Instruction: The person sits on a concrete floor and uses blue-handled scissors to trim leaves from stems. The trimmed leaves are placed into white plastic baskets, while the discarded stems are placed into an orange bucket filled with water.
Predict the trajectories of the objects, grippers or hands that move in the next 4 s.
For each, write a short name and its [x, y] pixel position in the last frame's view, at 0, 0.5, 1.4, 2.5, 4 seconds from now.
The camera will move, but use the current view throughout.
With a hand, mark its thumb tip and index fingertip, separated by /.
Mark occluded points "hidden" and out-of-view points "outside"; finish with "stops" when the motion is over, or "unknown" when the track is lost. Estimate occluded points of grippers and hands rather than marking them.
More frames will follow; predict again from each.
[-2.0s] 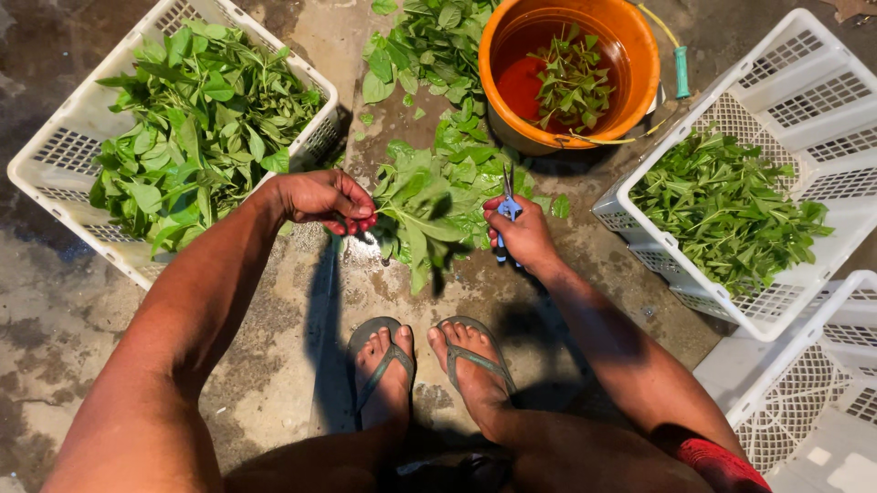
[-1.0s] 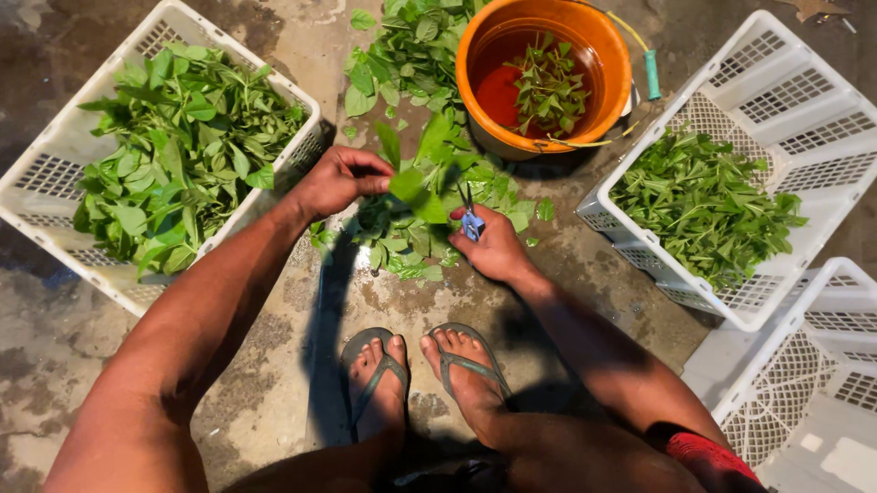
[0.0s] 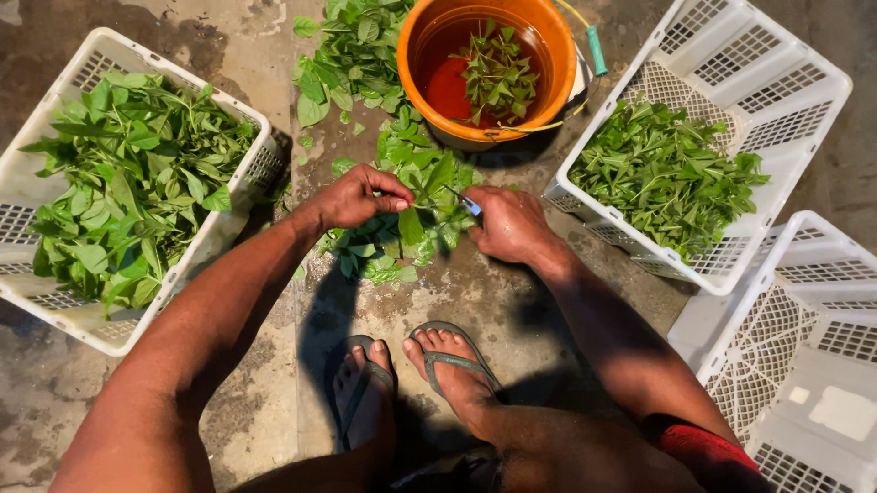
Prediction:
blue-handled scissors: [470, 205] [485, 212] [463, 209] [523, 159] [451, 181]
left hand: [402, 207]/[411, 201] [412, 206]/[420, 211] [414, 218]/[421, 228] [379, 174]/[406, 161] [391, 183]/[397, 178]
right hand: [478, 229]/[467, 200] [476, 233]/[472, 209] [464, 233]/[467, 210] [493, 161]/[500, 141] [422, 180]/[426, 182]

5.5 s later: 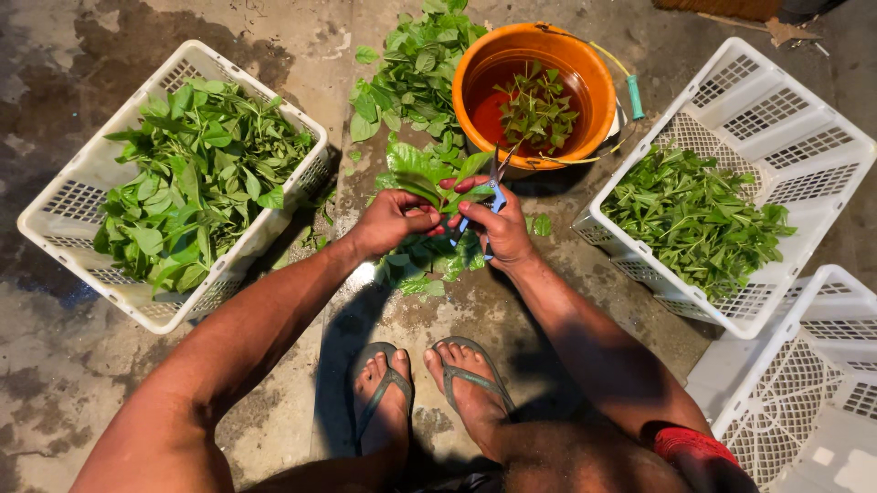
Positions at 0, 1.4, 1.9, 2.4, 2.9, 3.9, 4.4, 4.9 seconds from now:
blue-handled scissors: [493, 196] [482, 223] [495, 222] [479, 228] [490, 229] [493, 190] [553, 177] [510, 202]
leafy green sprig: [438, 189] [449, 204] [449, 208] [457, 215] [454, 218] [459, 193] hidden hidden
left hand: [434, 213]/[441, 210] [427, 215]/[429, 212] [428, 221]/[431, 217] [433, 232]/[438, 229] [432, 226]/[437, 234] [421, 207]/[432, 211] [357, 273]/[356, 248] [363, 267]/[355, 252]
right hand: [464, 205]/[461, 189] [470, 255]/[479, 228] [502, 246]/[496, 222] [500, 248]/[490, 235] [480, 259]/[472, 228] [468, 198]/[471, 198] [531, 165]/[531, 164] [483, 202]/[485, 196]

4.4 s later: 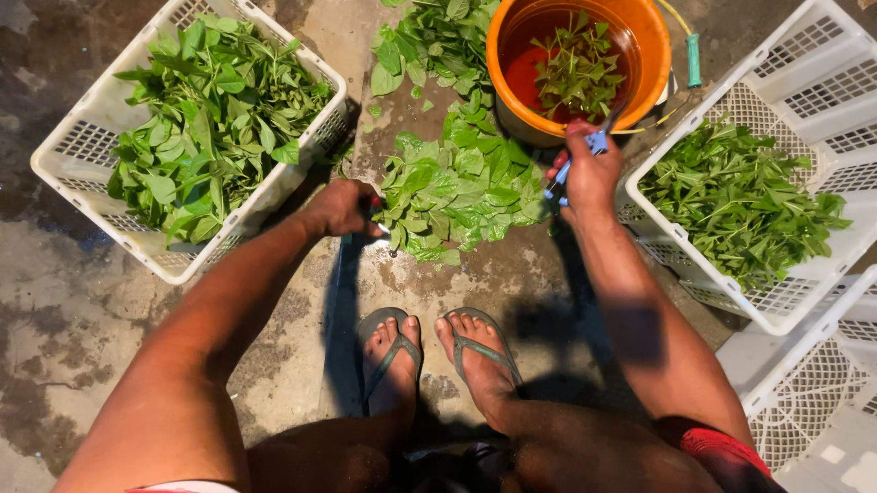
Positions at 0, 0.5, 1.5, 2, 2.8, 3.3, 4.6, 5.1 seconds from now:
blue-handled scissors: [595, 142] [544, 168] [504, 209] [505, 209] [517, 203] [519, 209] [532, 216] [543, 193]
leafy green sprig: hidden hidden [445, 189] [457, 165] [467, 189] [469, 206] [488, 186] [487, 167]
left hand: [376, 234]/[376, 208] [382, 229]/[374, 212] [405, 191]/[410, 190] [442, 168]/[449, 168] [448, 198]/[459, 198] [450, 219]/[455, 223] [458, 163]/[463, 164] [456, 158]/[460, 156]
right hand: [571, 128]/[571, 127] [514, 166]/[516, 160] [481, 219]/[484, 210] [487, 225]/[493, 207] [508, 233]/[511, 206] [524, 233]/[509, 202] [516, 239]/[514, 218] [513, 202]/[516, 194]

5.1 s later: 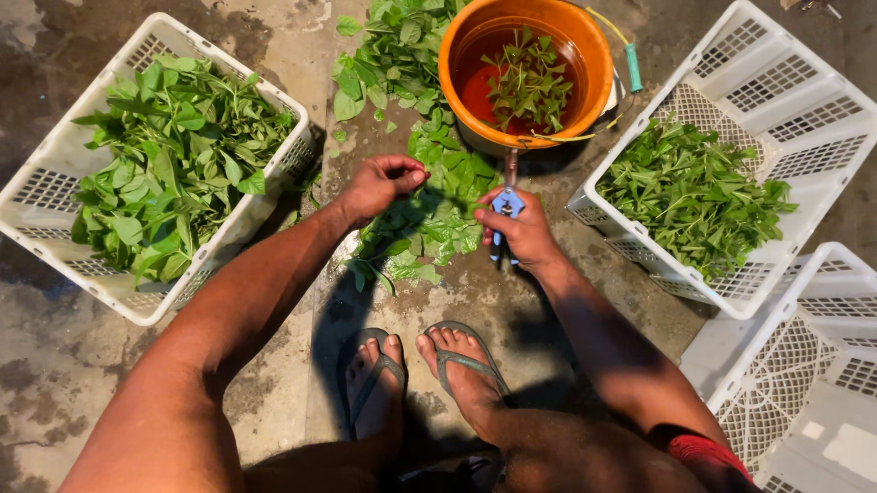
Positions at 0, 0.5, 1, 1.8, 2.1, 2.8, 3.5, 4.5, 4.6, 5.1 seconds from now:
blue-handled scissors: [507, 203] [459, 215] [484, 204] [537, 148] [507, 188] [461, 243] [447, 218] [471, 208] [470, 204] [476, 219]
leafy green sprig: [452, 182] [448, 169] [454, 173] [504, 114] hidden hidden hidden hidden hidden hidden
leafy green sprig: hidden hidden hidden hidden hidden [411, 188] [430, 183] [433, 182] [435, 189] [442, 204]
left hand: [421, 176]/[425, 173] [424, 168]/[424, 163] [427, 175]/[429, 170] [369, 226]/[364, 223] [348, 266]/[351, 261] [387, 204]/[380, 201] [412, 194]/[414, 181] [417, 198]/[413, 191] [418, 205]/[417, 198] [417, 211]/[418, 186]
right hand: [479, 214]/[482, 206] [440, 234]/[445, 202] [459, 214]/[464, 204] [514, 136]/[510, 135] [485, 179]/[483, 174] [444, 251]/[446, 237] [430, 232]/[436, 228] [459, 230]/[463, 207] [457, 229]/[460, 201] [474, 242]/[473, 221]

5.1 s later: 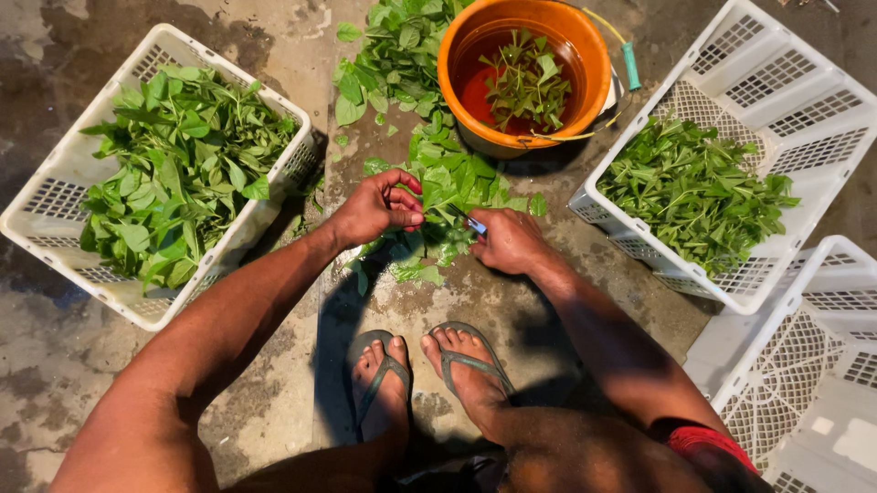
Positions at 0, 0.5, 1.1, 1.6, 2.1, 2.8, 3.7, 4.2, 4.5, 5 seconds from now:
blue-handled scissors: [476, 226] [481, 218] [522, 112] [573, 34] [465, 188] [454, 247] [458, 271] [454, 271] [450, 253] [459, 259]
leafy green sprig: [443, 211] [443, 220] [479, 130] hidden hidden hidden hidden hidden hidden hidden
left hand: [418, 218]/[418, 193] [417, 227]/[416, 201] [391, 202]/[385, 172] [327, 222]/[328, 214] [340, 257]/[340, 253] [401, 231]/[403, 227] [408, 230]/[411, 222] [405, 229]/[407, 221] [407, 225]/[407, 216] [411, 228]/[411, 224]
right hand: [474, 248]/[473, 228] [465, 233]/[465, 220] [497, 127]/[500, 127] [547, 49]/[559, 32] [446, 194]/[451, 182] [451, 269]/[451, 251] [458, 303]/[440, 275] [448, 299]/[453, 281] [444, 276]/[451, 257] [461, 275]/[462, 260]

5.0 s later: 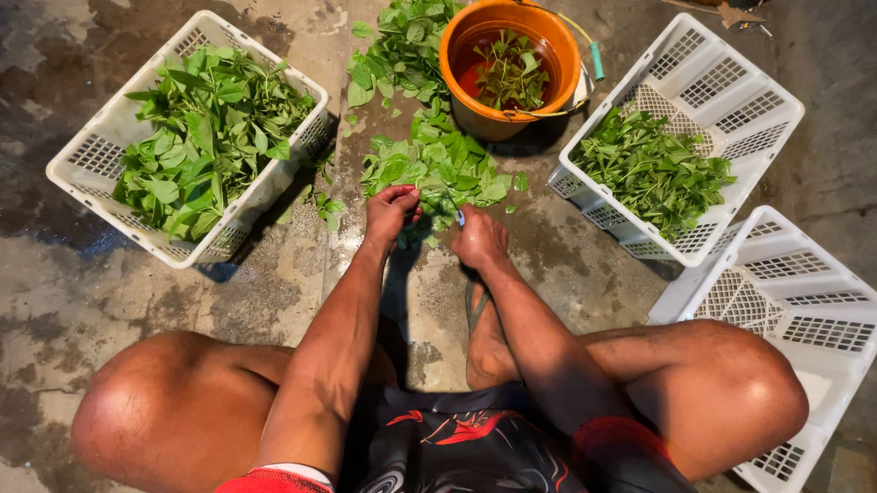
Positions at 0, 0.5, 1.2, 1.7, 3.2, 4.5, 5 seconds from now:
blue-handled scissors: [459, 216] [452, 216] [473, 200] [530, 126] [441, 199] [471, 195] [456, 208]
leafy green sprig: [436, 201] [437, 209] [450, 212] hidden hidden hidden hidden
leafy green sprig: hidden hidden hidden hidden [425, 137] [437, 194] [434, 200]
left hand: [416, 192]/[415, 190] [428, 201]/[427, 197] [431, 218]/[431, 217] [370, 205]/[363, 202] [422, 168]/[423, 165] [413, 194]/[412, 186] [418, 203]/[418, 193]
right hand: [460, 231]/[461, 218] [456, 227]/[457, 211] [455, 202]/[460, 203] [506, 130]/[523, 111] [426, 217]/[430, 196] [469, 217]/[469, 197] [453, 236]/[454, 209]

